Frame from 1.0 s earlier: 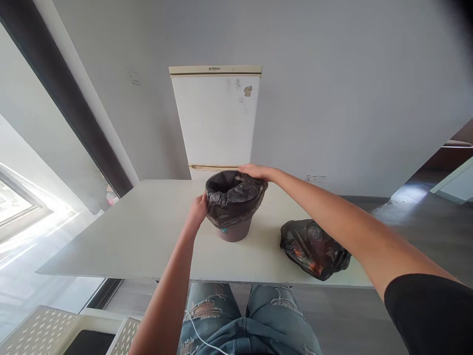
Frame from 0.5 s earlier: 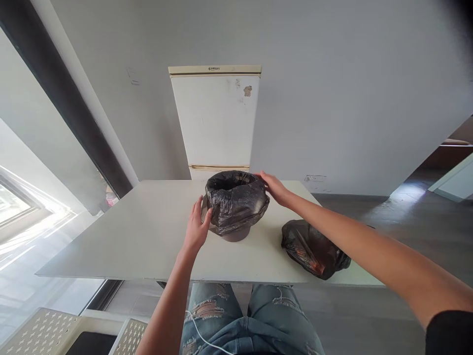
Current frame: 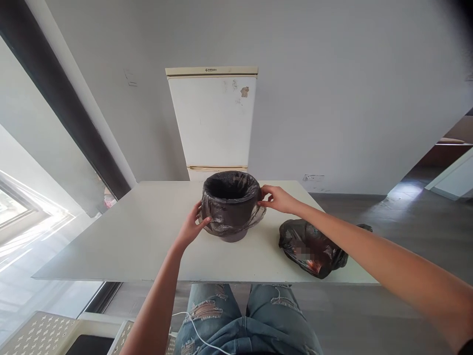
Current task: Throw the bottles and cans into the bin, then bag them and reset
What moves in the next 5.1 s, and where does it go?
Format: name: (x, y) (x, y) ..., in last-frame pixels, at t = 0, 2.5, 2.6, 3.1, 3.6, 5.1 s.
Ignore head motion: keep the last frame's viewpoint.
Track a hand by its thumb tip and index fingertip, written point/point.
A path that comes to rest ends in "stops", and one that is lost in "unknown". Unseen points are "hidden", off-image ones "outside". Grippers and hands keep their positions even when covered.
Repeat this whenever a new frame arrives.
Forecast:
small bin with black liner: (231, 205) (298, 186) stops
black plastic trash bag: (312, 248) (312, 248) (312, 248) (305, 242) (227, 214) (226, 209)
left hand: (210, 216)/(205, 200) (198, 215)/(189, 224) (199, 215)/(190, 224) (199, 215)/(189, 224) (199, 212)/(193, 226) (198, 214)/(201, 215)
right hand: (257, 202)/(260, 199) (274, 289)/(288, 317) (307, 248)/(315, 268) (329, 247)/(321, 230) (238, 233)/(233, 216) (259, 210)/(257, 210)

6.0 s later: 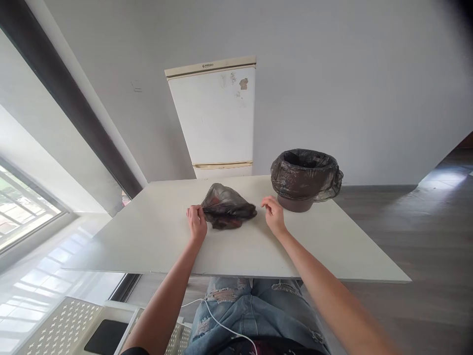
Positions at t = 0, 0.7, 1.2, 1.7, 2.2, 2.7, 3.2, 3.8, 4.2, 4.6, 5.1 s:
black plastic trash bag: (227, 207) (230, 209) (227, 210) (225, 213) (229, 209) (239, 207) stops
left hand: (200, 210)/(203, 211) (207, 210)/(210, 214) (202, 209)/(206, 212) (191, 206)/(195, 210) (198, 206)/(201, 209) (218, 216)/(213, 209) (211, 222)/(214, 207) (218, 222)/(223, 224) (215, 219)/(219, 223) (217, 218)/(220, 222) (217, 216)/(220, 218)
right hand: (266, 203)/(259, 207) (255, 208)/(250, 210) (250, 220)/(246, 220) (250, 215)/(243, 206) (258, 206)/(256, 207) (264, 209)/(264, 199) (252, 216)/(244, 217) (246, 226)/(241, 211) (248, 218)/(242, 212) (247, 219)/(241, 217) (251, 225)/(251, 219)

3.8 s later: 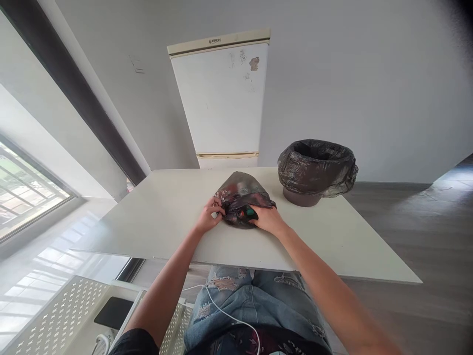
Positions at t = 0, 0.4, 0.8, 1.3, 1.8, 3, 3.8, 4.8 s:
black plastic trash bag: (243, 199) (244, 198) (245, 199) (242, 199) (238, 201) hidden (243, 202) (247, 210)
clear bottle with teal cap: (250, 212) (251, 213) (253, 214) (256, 215) (242, 245) (169, 184) stops
orange soda can: hidden hidden hidden hidden hidden hidden (265, 215) (288, 231)
left hand: (221, 212)/(225, 215) (218, 210)/(222, 213) (220, 209)/(222, 213) (220, 206)/(223, 208) (241, 266)/(240, 223) (181, 194)/(170, 188) (173, 193)/(160, 191) (235, 222)/(249, 218)
right hand: (250, 218)/(244, 202) (252, 210)/(245, 204) (251, 211)/(245, 209) (255, 217)/(255, 211) (258, 246)/(259, 231) unknown

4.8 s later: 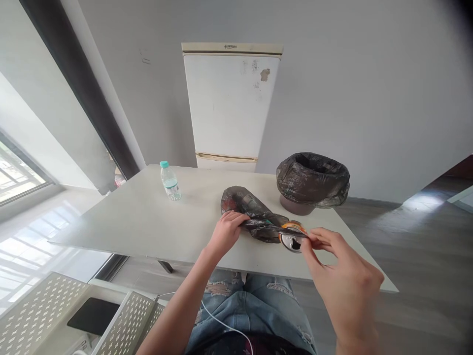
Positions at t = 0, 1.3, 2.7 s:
black plastic trash bag: (251, 213) (248, 213) (249, 228)
orange soda can: (293, 237) (270, 254) (197, 189)
left hand: (236, 225)/(250, 221) (276, 274)/(266, 237) (199, 186)/(190, 180)
right hand: (310, 237)/(310, 234) (289, 218)/(289, 221) (294, 245)/(293, 245)

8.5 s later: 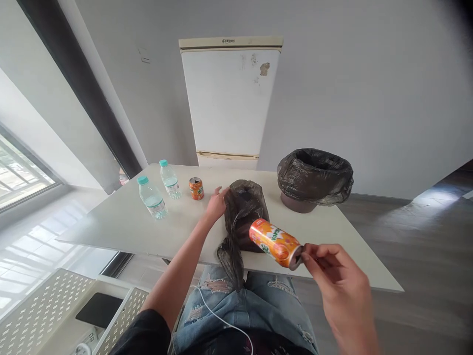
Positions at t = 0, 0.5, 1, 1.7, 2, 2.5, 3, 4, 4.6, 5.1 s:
black plastic trash bag: (244, 218) (245, 217) (245, 217) (247, 248) (248, 232) (259, 250) (265, 250) (262, 223) (266, 229) (261, 233)
orange soda can: (276, 244) (233, 240) (185, 207) stops
left hand: (222, 200)/(229, 190) (234, 251)/(231, 225) (194, 209)/(183, 200) (222, 231)/(224, 231) (208, 212)/(211, 205) (230, 220)/(239, 215) (242, 215)/(243, 215) (207, 204)/(218, 205) (228, 214)/(229, 216) (214, 214)/(211, 217)
right hand: (301, 256)/(312, 258) (262, 252)/(266, 250) (264, 233)/(265, 224) (291, 224)/(285, 233) (299, 218)/(301, 217) (304, 240)/(289, 225) (305, 245)/(294, 225) (320, 175)/(327, 178) (311, 228)/(318, 233) (321, 231)/(310, 225)

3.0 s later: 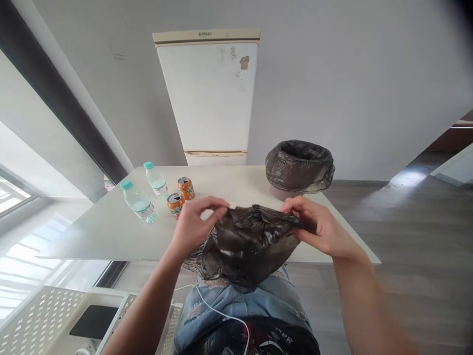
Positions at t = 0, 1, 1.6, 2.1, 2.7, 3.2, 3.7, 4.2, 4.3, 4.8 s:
black plastic trash bag: (248, 243) (249, 217) (255, 223) (250, 226) (247, 231) (245, 226) (243, 225) (238, 226) stops
left hand: (230, 211)/(231, 211) (197, 203)/(208, 204) (219, 211)/(221, 214) (206, 213)/(203, 216) (203, 217)/(197, 211) (237, 216)/(237, 205) (229, 212)/(227, 200) (221, 218)/(217, 205) (220, 219)/(214, 206) (215, 217)/(210, 204)
right hand: (290, 234)/(279, 216) (303, 166)/(309, 168) (299, 217)/(306, 221) (308, 219)/(298, 214) (294, 218)/(294, 210) (260, 227)/(260, 211) (269, 215)/(265, 207) (266, 228)/(261, 212) (266, 228)/(261, 212) (269, 227)/(265, 210)

